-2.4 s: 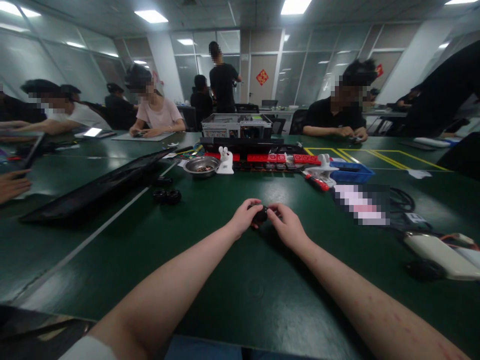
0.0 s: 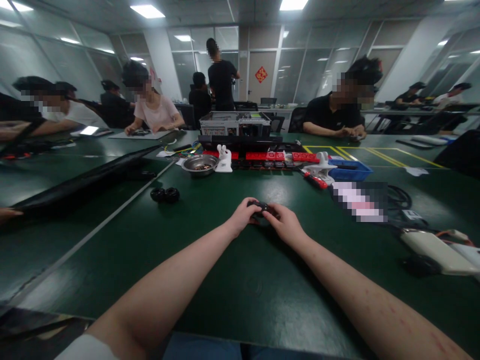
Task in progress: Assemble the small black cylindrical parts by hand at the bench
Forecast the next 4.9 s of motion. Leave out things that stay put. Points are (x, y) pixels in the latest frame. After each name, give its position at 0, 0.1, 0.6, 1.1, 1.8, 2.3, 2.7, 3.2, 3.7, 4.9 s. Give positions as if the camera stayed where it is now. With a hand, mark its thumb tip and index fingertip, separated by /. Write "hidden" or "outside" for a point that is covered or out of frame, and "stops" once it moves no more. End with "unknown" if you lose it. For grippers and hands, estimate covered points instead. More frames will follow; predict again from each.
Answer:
small black toy wheel: (262, 213) (261, 210) (257, 210) (258, 211) (259, 212) (257, 211) (257, 213) (256, 213) (259, 210) (241, 223)
left hand: (249, 204)/(247, 200) (248, 199)/(247, 199) (252, 204)/(245, 199) (248, 196)/(245, 200) (251, 200)/(249, 198) (251, 200)/(249, 199) (252, 202)/(249, 199) (252, 202)/(249, 198) (250, 199)/(250, 195) (233, 219)/(238, 212)
right hand: (253, 210)/(253, 204) (254, 213)/(252, 201) (257, 206)/(256, 203) (258, 214)/(251, 203) (254, 211)/(254, 214) (251, 215)/(252, 218) (250, 216)/(251, 220) (249, 214)/(252, 220) (252, 212)/(254, 217) (246, 223)/(250, 195)

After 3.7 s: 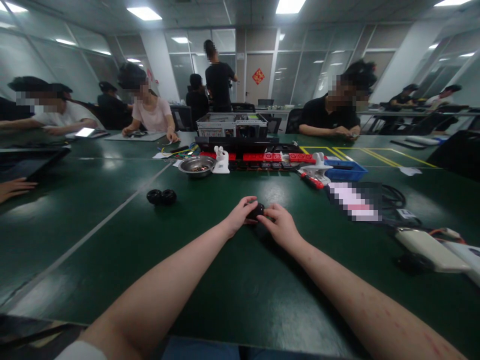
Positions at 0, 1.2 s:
small black toy wheel: (256, 211) (238, 225)
left hand: (247, 200)/(247, 196) (230, 220)/(235, 213)
right hand: (249, 213)/(251, 218) (242, 225)/(246, 196)

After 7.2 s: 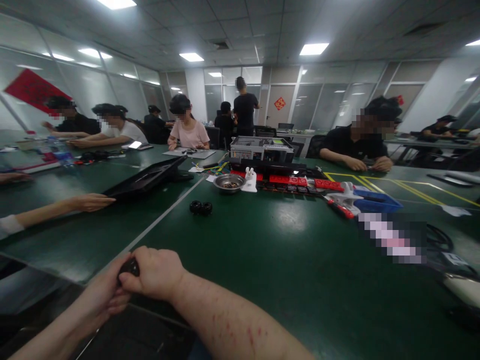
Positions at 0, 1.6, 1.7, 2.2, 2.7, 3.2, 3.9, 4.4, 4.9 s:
small black toy wheel: (130, 270) (187, 217) (186, 218) (194, 218) stops
small black toy wheel: (465, 317) (465, 317) (465, 317) hidden hidden hidden hidden (288, 228) (290, 235)
right hand: (103, 276)/(122, 256) (291, 234)/(287, 233) (331, 245)/(325, 240) (417, 286)/(428, 300) (283, 228)/(282, 227) (291, 220)/(286, 233) (294, 221)/(292, 238) (300, 218)/(286, 230) (286, 226)/(288, 231)

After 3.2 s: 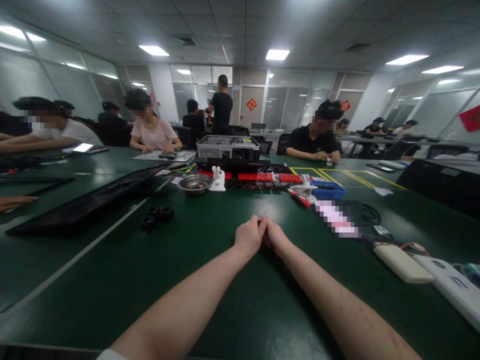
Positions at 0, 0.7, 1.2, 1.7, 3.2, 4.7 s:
left hand: (255, 218)/(251, 221) (252, 219)/(253, 215) (240, 212)/(244, 211) (243, 214)/(245, 213) (245, 212)/(246, 218) (247, 214)/(247, 217)
right hand: (252, 213)/(249, 226) (255, 214)/(253, 230) (259, 211)/(249, 223) (249, 220)/(250, 224) (245, 226)/(247, 210) (250, 219)/(250, 209)

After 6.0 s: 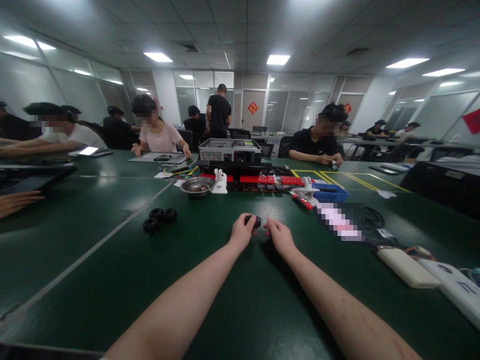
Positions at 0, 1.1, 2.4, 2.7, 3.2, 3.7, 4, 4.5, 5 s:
right hand: (257, 217)/(253, 226) (248, 225)/(249, 223) (251, 220)/(251, 217) (251, 222)/(248, 220) (252, 220)/(249, 218) (250, 226)/(249, 217) (247, 225)/(249, 216) (249, 228)/(247, 214) (256, 217)/(252, 227)

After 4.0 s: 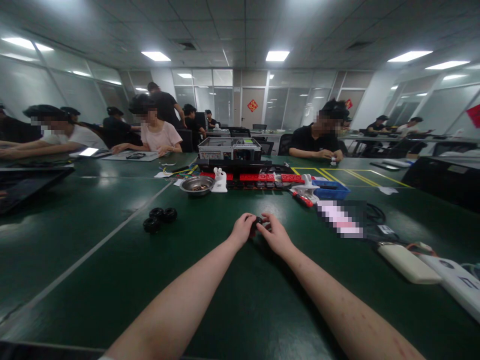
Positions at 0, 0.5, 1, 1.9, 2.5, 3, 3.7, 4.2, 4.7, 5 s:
right hand: (248, 223)/(249, 214) (249, 226)/(248, 212) (257, 215)/(252, 225) (251, 222)/(249, 228) (250, 226)/(245, 212) (250, 220)/(249, 223) (252, 217)/(252, 227) (247, 225)/(248, 213) (252, 217)/(250, 226) (251, 221)/(249, 215)

